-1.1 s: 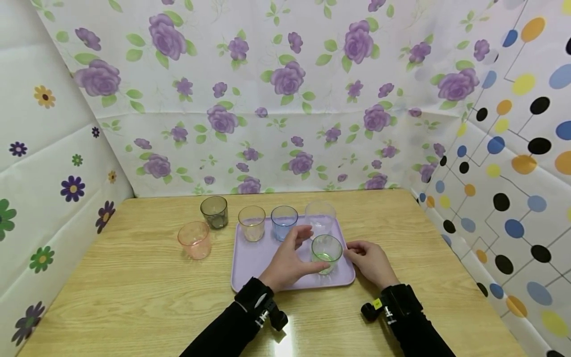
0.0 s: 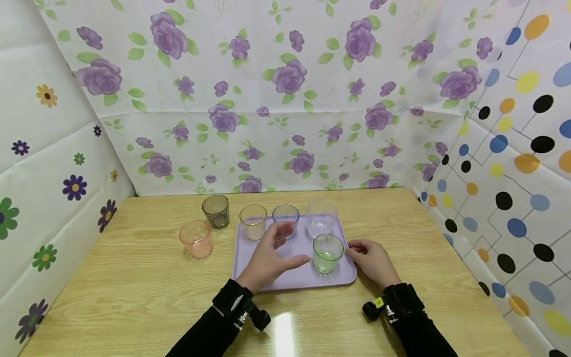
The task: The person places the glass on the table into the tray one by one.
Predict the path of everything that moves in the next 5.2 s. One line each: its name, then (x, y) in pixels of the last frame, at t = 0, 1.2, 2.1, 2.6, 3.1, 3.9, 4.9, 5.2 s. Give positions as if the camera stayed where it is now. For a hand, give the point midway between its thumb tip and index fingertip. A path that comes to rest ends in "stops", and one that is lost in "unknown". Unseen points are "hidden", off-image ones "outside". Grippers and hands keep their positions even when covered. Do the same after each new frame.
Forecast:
left hand: (295, 238) (270, 231) (253, 224) (240, 219) (231, 216) (208, 208) (190, 211) (192, 215)

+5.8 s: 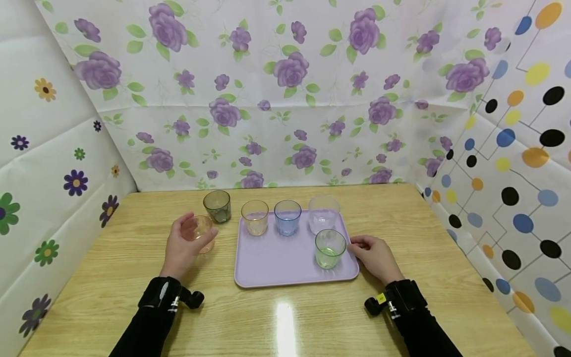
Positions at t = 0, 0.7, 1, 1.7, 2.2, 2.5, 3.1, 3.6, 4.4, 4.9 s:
pink glass: (200, 235) (199, 234) (200, 235) (207, 230) (211, 226) (215, 225) (225, 221) (234, 221) (248, 222) (259, 222)
left hand: (202, 220) (203, 226) (204, 226) (209, 222) (217, 218) (220, 216) (231, 214) (239, 215) (253, 216) (264, 217)

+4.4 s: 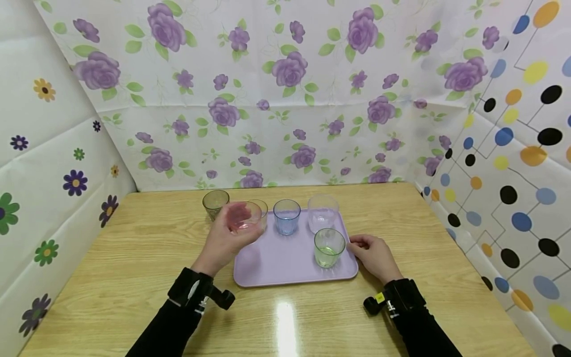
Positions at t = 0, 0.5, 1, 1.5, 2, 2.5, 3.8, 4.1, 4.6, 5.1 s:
pink glass: (245, 220) (256, 220) (266, 225) (273, 231) (277, 236) (282, 239) (292, 247) stops
left hand: (252, 215) (263, 216) (273, 222) (279, 227) (283, 232) (288, 236) (297, 243) (298, 243) (296, 241) (291, 239)

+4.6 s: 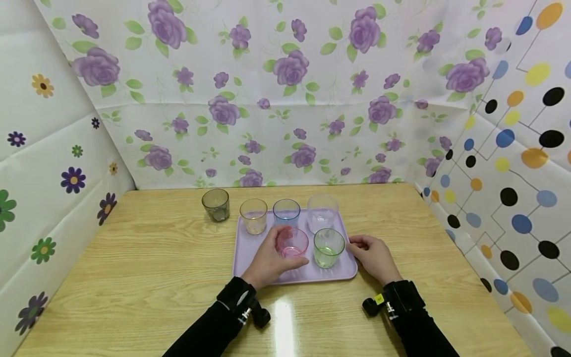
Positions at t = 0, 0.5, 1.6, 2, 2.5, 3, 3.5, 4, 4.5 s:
left hand: (295, 241) (290, 238) (280, 234) (271, 232) (257, 227) (241, 220) (229, 213) (220, 208) (215, 201)

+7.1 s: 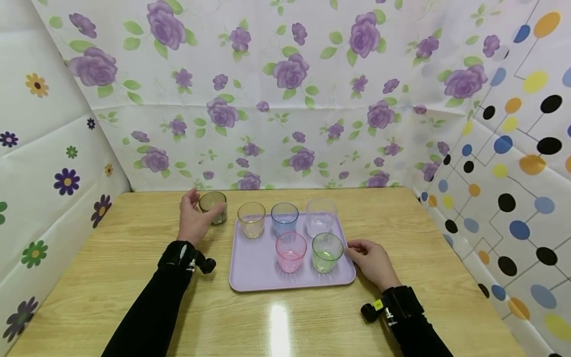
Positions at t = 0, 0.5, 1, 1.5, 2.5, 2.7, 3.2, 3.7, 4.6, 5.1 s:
left hand: (207, 195) (211, 198) (214, 203) (215, 205) (213, 205) (211, 204) (213, 200) stops

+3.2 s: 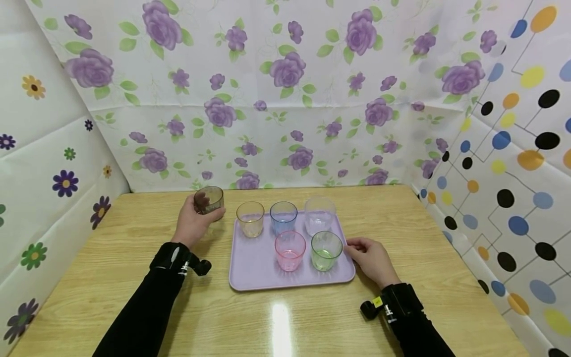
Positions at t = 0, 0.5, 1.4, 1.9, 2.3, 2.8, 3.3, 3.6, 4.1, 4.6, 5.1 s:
dark gray glass: (210, 202) (209, 201) (207, 200) (206, 203) (208, 206) (209, 210) (214, 215) (218, 215) (227, 220) (235, 224) (242, 232)
left hand: (212, 200) (211, 199) (211, 198) (210, 200) (213, 204) (214, 209) (219, 213) (223, 215) (232, 219) (240, 224) (246, 230)

